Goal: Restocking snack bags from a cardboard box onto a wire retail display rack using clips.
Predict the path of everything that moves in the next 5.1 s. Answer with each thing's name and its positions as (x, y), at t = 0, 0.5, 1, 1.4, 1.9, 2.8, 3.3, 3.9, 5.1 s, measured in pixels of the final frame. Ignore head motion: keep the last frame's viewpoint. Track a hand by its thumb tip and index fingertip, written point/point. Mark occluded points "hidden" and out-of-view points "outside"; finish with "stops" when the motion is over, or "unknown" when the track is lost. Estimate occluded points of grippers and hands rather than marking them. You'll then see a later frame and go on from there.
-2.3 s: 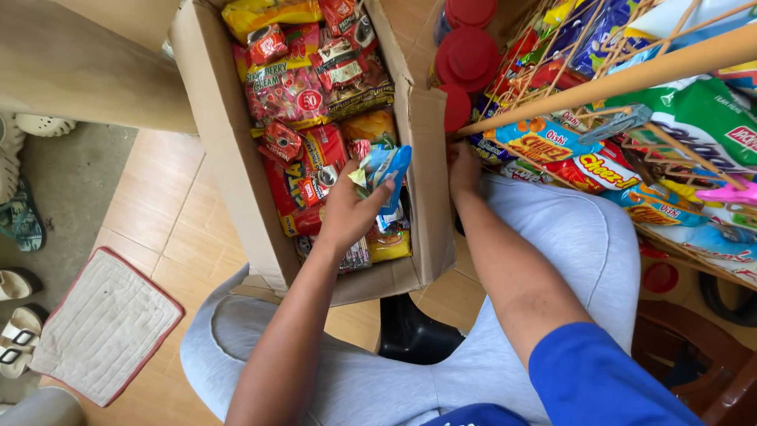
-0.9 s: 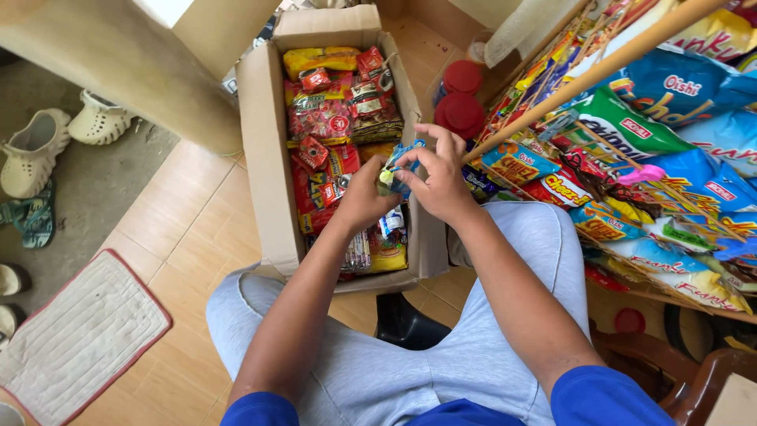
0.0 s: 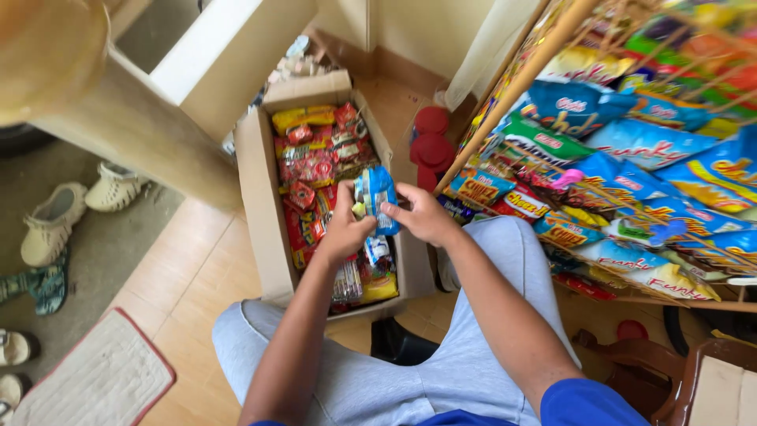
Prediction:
blue and pale yellow marshmallow bag: (376, 199) (518, 181) outside outside outside stops
pink Potchi candy bag: (305, 162) (305, 162) (305, 162) (305, 162) (305, 162) (305, 162) (299, 149) (296, 127) (564, 50)
left hand: (378, 216)/(367, 188) (496, 180)/(483, 166) outside outside outside (292, 198)/(283, 186) (291, 184)/(273, 173) (271, 145)/(287, 154) (489, 39)/(485, 9)
right hand: (382, 207)/(380, 194) (540, 207)/(533, 177) outside outside outside (348, 163)/(346, 160) (301, 160)/(306, 164) (308, 133)/(307, 107) (579, 77)/outside

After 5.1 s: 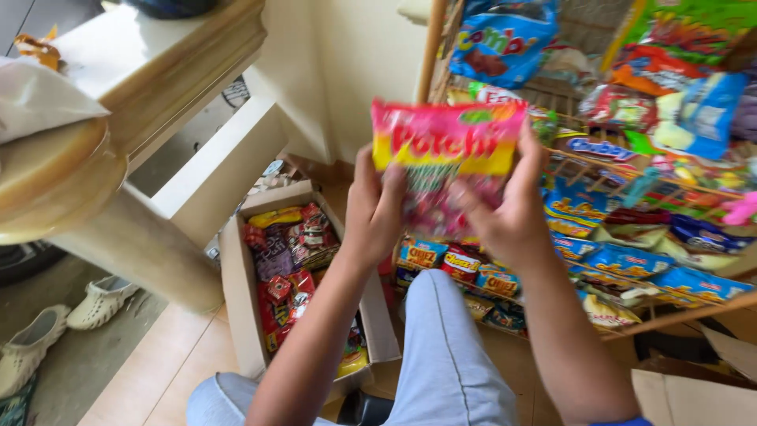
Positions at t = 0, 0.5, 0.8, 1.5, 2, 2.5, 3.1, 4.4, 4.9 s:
pink Potchi candy bag: (448, 168) (524, 104) (519, 101) (511, 99) (516, 99) (519, 84) (511, 108) (517, 112) (517, 112)
brown Chubby candy bag: (597, 149) (597, 149) (597, 149) (597, 149) (597, 149) (597, 149) (597, 149) (545, 67) (541, 80)
left hand: (398, 167)/(395, 149) (496, 87)/(485, 57) (494, 93)/(474, 70) (493, 104)/(468, 76) (497, 99)/(474, 68) (501, 93)/(488, 57) (508, 109)/(508, 86) (498, 67)/(480, 38) (489, 105)/(487, 87)
right hand: (455, 185)/(520, 122) (536, 92)/(565, 85) (530, 95)/(569, 87) (516, 92)/(538, 92) (517, 91)/(532, 87) (523, 81)/(540, 77) (568, 103)/(575, 90) (524, 87)/(546, 65) (535, 77)/(555, 61)

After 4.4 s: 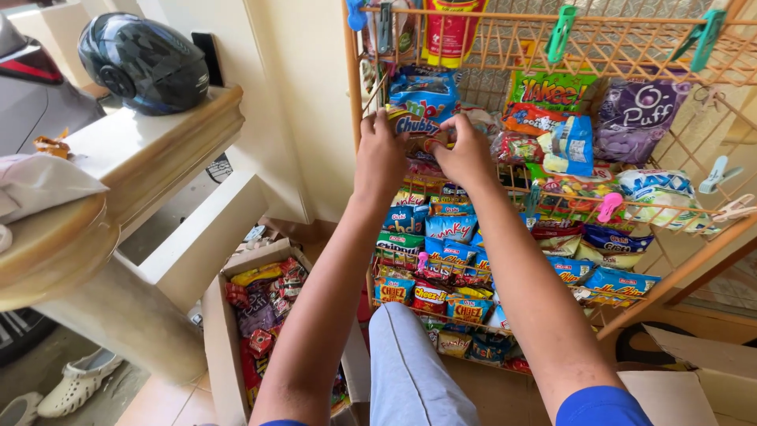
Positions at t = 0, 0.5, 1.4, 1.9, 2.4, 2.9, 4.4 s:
orange and green O-Puff bag: hidden hidden (312, 329) (318, 321) (288, 304) (288, 313) (248, 296)
left hand: (401, 132)/(383, 112) (397, 161)/(395, 148) (302, 336)/(305, 324) (314, 354)/(309, 341) (281, 313)/(270, 310) (305, 329)/(299, 332) (240, 308)/(249, 311)
right hand: (431, 144)/(446, 126) (433, 137)/(446, 123) (325, 322)/(325, 313) (328, 351)/(338, 325) (315, 309)/(304, 303) (302, 299)/(298, 286) (268, 299)/(274, 291)

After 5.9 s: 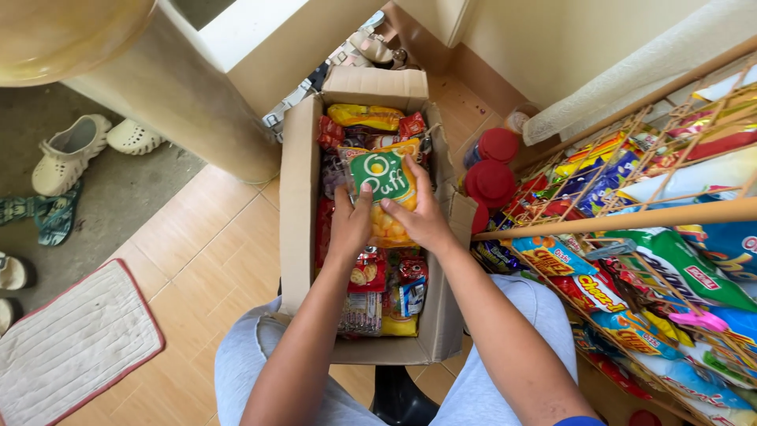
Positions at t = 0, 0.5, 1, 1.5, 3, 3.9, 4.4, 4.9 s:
orange and green O-Puff bag: (383, 189) (398, 187) outside outside outside outside outside outside
left hand: (366, 185)/(358, 186) (365, 194)/(368, 181) outside outside outside outside outside outside
right hand: (382, 201)/(407, 155) (403, 218)/(434, 157) outside unknown

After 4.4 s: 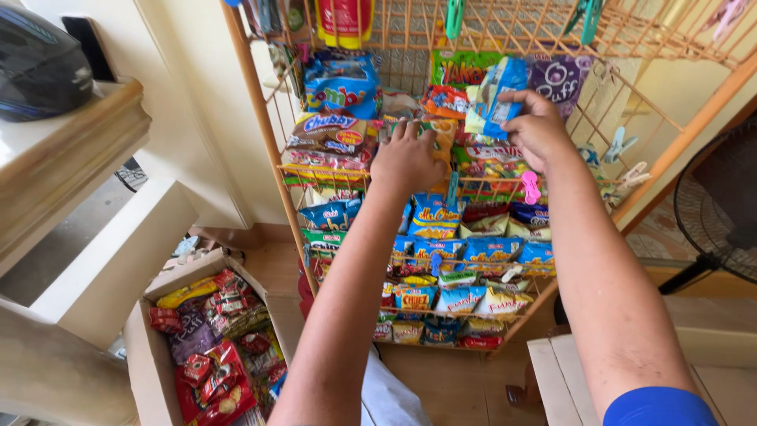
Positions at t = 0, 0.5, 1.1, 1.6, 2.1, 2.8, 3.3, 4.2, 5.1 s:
blue and pale yellow marshmallow bag: (497, 98) (407, 81) (399, 95) (394, 98) (377, 77) hidden hidden hidden hidden
orange and green O-Puff bag: (423, 140) (411, 137) (405, 136) (412, 136) (372, 144) hidden hidden hidden hidden
small blue chocolate cookie pack: (278, 386) (278, 386) (278, 386) (278, 386) (278, 386) (278, 386) (278, 386) (259, 362) (187, 319)
left hand: (439, 161)/(431, 132) (439, 162)/(421, 140) (432, 154)/(415, 135) (417, 144)/(408, 121) (360, 141)/(348, 107) (194, 352)/(193, 342) (233, 365)/(225, 353) (234, 357)/(226, 352) (209, 326)/(198, 333)
right hand: (501, 123)/(500, 95) (415, 90)/(412, 81) (407, 92)/(406, 91) (395, 87)/(395, 86) (353, 105)/(353, 99) (244, 290)/(243, 293) (263, 335)/(262, 332) (272, 353)/(267, 350) (224, 294)/(217, 310)

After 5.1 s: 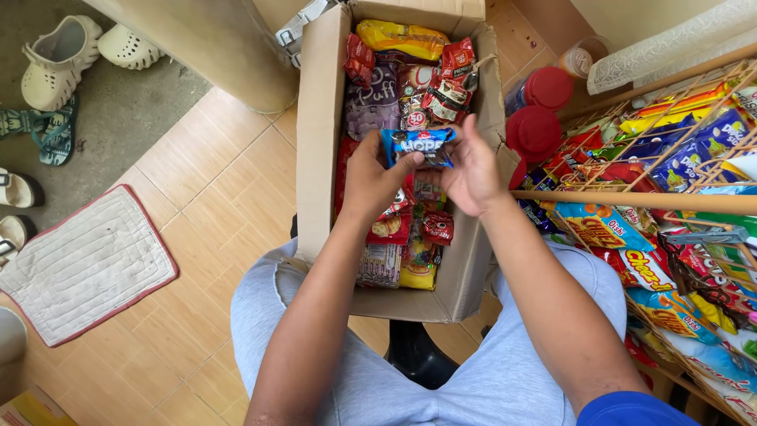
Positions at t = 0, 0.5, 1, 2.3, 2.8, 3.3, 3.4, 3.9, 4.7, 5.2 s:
purple O-Puff bag: (371, 102) (371, 102) (371, 102) (371, 102) (371, 106) (409, 151) (421, 159) (474, 215) (495, 275) outside
left hand: (423, 159)/(400, 152) (403, 158)/(396, 151) (387, 162)/(380, 149) (386, 178)/(362, 135) (369, 156)/(353, 124) (373, 132)/(352, 141) (388, 140)/(362, 149) (464, 213)/(445, 171) (460, 255)/(464, 250) outside
right hand: (465, 120)/(436, 132) (446, 128)/(433, 134) (413, 147)/(414, 143) (370, 138)/(415, 122) (391, 134)/(410, 122) (442, 151)/(446, 128) (465, 162)/(472, 134) (510, 182)/(476, 174) (494, 307)/(548, 248) outside

